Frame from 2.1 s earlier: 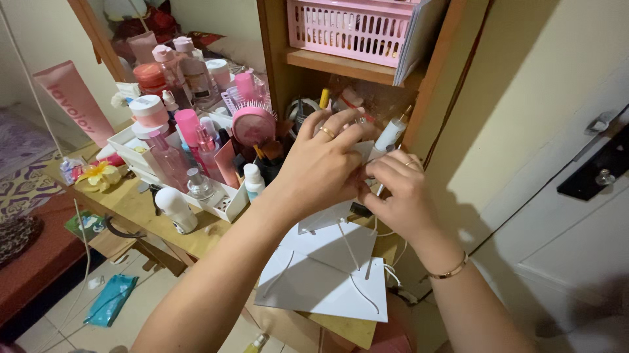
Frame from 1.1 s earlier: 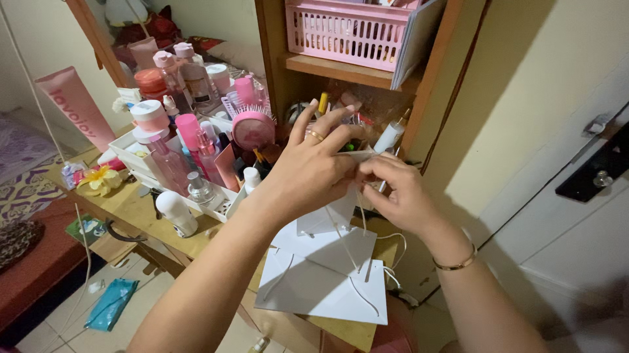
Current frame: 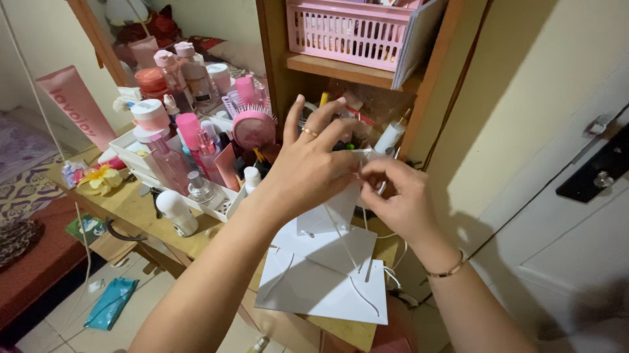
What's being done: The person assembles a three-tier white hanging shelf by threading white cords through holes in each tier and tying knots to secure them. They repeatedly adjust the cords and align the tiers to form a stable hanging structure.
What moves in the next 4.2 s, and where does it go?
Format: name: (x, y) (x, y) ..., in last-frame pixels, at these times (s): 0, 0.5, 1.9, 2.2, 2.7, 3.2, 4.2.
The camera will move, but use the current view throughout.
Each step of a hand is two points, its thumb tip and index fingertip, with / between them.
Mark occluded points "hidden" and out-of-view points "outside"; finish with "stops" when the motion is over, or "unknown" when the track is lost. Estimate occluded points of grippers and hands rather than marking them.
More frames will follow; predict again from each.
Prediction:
white hanging shelf with cords: (339, 199) (335, 198) (344, 194) (345, 194) (346, 192) (346, 192) (346, 186)
left hand: (352, 179)/(354, 167) (342, 174)/(343, 166) (358, 181)/(348, 174) (352, 180)/(344, 173) (349, 189)/(345, 182) (354, 181)/(343, 176) (353, 195)/(341, 181)

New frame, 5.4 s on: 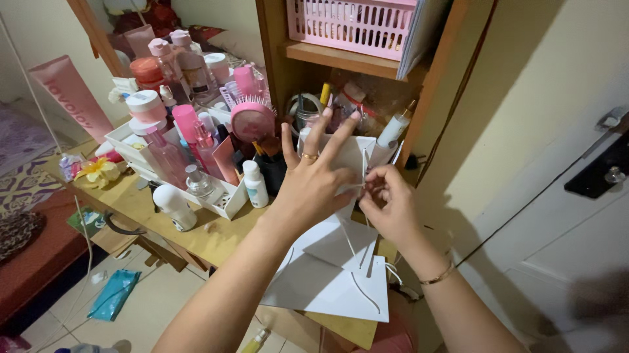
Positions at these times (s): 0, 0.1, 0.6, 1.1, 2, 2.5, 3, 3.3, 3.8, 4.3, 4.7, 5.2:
white hanging shelf with cords: (346, 175) (345, 174) (344, 173) (344, 168) (344, 168) (345, 167) (344, 168) (345, 168) (343, 167) (343, 168) (352, 182) (365, 170)
left hand: (352, 195)/(345, 186) (356, 195)/(351, 184) (345, 193)/(340, 190) (353, 200)/(349, 193) (359, 185)/(353, 182) (358, 186)/(352, 180) (363, 186)/(355, 183) (359, 186)/(353, 182) (359, 182)/(350, 177) (359, 180)/(350, 172) (339, 186)/(339, 161) (319, 184)/(301, 137)
right hand: (363, 196)/(368, 181) (361, 196)/(368, 178) (362, 195)/(370, 175) (362, 195)/(365, 181) (364, 214)/(363, 202) (370, 206)/(368, 204) (366, 207)/(366, 205) (368, 204)/(366, 202) (368, 207)/(364, 202) (365, 208)/(366, 202) (385, 167)/(379, 159) (444, 149)/(425, 149)

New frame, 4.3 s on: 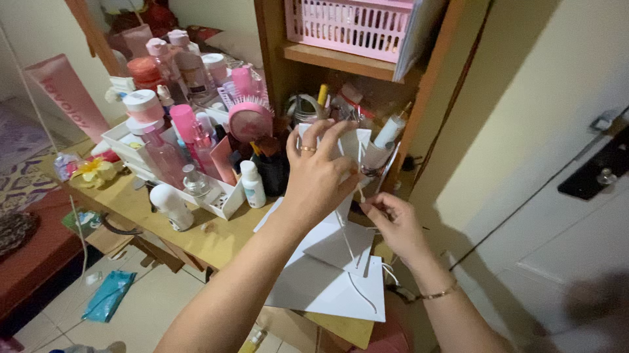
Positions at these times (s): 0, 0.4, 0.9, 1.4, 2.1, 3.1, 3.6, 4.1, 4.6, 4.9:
white hanging shelf with cords: (342, 167) (351, 181) (363, 168) (347, 138) (342, 141) (358, 165) (359, 193) (359, 207) stops
left hand: (358, 179)/(349, 171) (338, 183)/(338, 159) (318, 182)/(300, 135) (291, 157)/(268, 94) (310, 164)/(255, 96) (332, 168)/(321, 157) (336, 176)/(335, 167) (338, 187)/(341, 184) (336, 195)/(331, 189) (336, 200)/(332, 192)
right hand: (364, 206)/(364, 201) (383, 166)/(378, 158) (442, 148)/(423, 147) (428, 148)/(410, 148) (432, 174)/(459, 121) (377, 172)/(371, 154) (369, 182)/(368, 163) (349, 195)/(350, 182) (345, 193)/(348, 186) (346, 199)/(349, 190)

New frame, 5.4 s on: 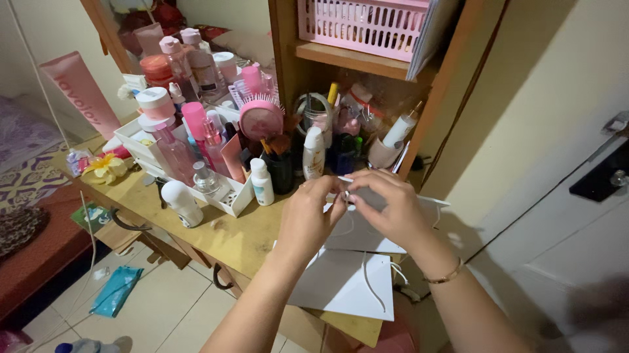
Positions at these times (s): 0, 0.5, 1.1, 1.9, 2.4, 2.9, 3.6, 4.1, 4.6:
white hanging shelf with cords: (368, 211) (364, 213) (364, 213) (363, 215) (361, 215) (360, 215) (359, 214) (363, 177) (357, 158)
left hand: (342, 197)/(337, 189) (346, 202)/(339, 197) (343, 206)/(337, 197) (340, 209)/(335, 203) (338, 203)/(336, 196) (340, 203)/(337, 195) (324, 188)/(329, 193) (322, 201)/(324, 199) (335, 198)/(333, 191)
right hand: (353, 199)/(355, 188) (352, 203)/(357, 196) (354, 204)/(357, 199) (352, 209)/(355, 204) (351, 212)/(352, 205) (351, 211)/(355, 204) (353, 214)/(354, 208) (383, 175)/(374, 167) (375, 164)/(362, 152)

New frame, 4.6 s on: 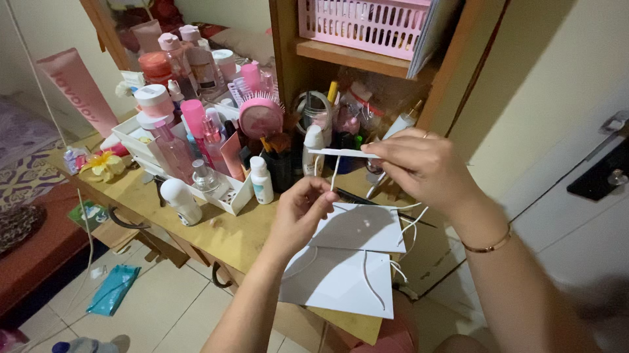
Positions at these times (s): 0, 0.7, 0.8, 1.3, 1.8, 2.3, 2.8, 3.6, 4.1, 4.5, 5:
white hanging shelf with cords: (356, 157) (356, 147) (356, 147) (357, 137) (348, 128) (348, 127) (347, 127) (357, 131) (361, 148) (366, 181) (373, 182)
left hand: (333, 197)/(331, 190) (322, 196)/(329, 193) (320, 195)/(327, 193) (311, 190)/(328, 191) (300, 177)/(304, 177) (304, 193)/(305, 192) (306, 189)/(308, 187) (317, 194)/(326, 193) (311, 164)/(305, 156) (326, 151)/(316, 159) (337, 156)/(334, 157)
right hand: (373, 163)/(361, 151) (384, 152)/(371, 136) (383, 149)/(371, 137) (385, 145)/(369, 133) (374, 136)/(357, 121) (371, 133)/(356, 120) (368, 135)/(355, 121) (385, 138)/(368, 128) (385, 155)/(376, 142) (381, 172)/(395, 145) (377, 173)/(390, 134)

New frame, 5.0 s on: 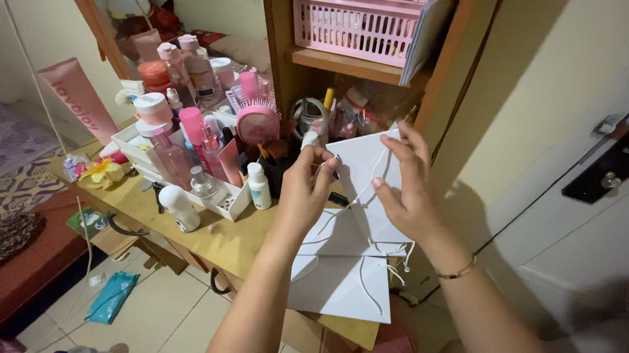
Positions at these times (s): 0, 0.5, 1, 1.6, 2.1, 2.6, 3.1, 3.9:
white hanging shelf with cords: (370, 186) (372, 193) (370, 194) (372, 200) stops
left hand: (334, 161)/(331, 162) (346, 172)/(344, 173) (347, 178)/(348, 179) (355, 185)/(349, 184) (352, 187)/(346, 187) (353, 197)/(347, 189) (350, 194)/(342, 185) (355, 202)/(352, 194)
right hand: (374, 178)/(385, 139) (356, 179)/(355, 174) (356, 179)/(360, 177) (362, 181)/(368, 177) (361, 189)/(365, 185) (363, 195)/(366, 190) (361, 195)/(366, 189) (371, 201)/(371, 194)

